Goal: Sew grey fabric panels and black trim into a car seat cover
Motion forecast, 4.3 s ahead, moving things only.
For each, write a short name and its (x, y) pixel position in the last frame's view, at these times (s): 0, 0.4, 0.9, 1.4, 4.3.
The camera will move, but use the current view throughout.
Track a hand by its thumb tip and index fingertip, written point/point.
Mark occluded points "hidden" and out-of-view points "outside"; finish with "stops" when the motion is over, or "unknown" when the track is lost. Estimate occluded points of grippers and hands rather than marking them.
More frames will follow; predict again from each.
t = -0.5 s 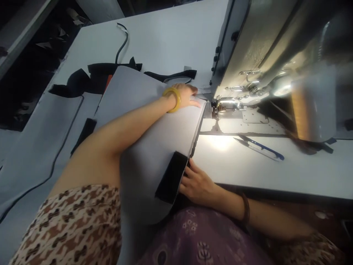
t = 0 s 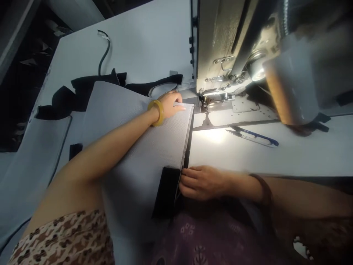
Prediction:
grey fabric panel with black patches: (138, 151) (141, 153) (142, 153) (141, 152) (146, 162)
left hand: (183, 108)/(180, 105) (184, 106)/(184, 105) (187, 107)/(183, 105) (186, 106)/(185, 105) (189, 155)/(200, 145)
right hand: (182, 188)/(182, 186) (185, 174)/(176, 168) (187, 174)/(182, 169) (186, 175)/(180, 168) (169, 218)/(168, 216)

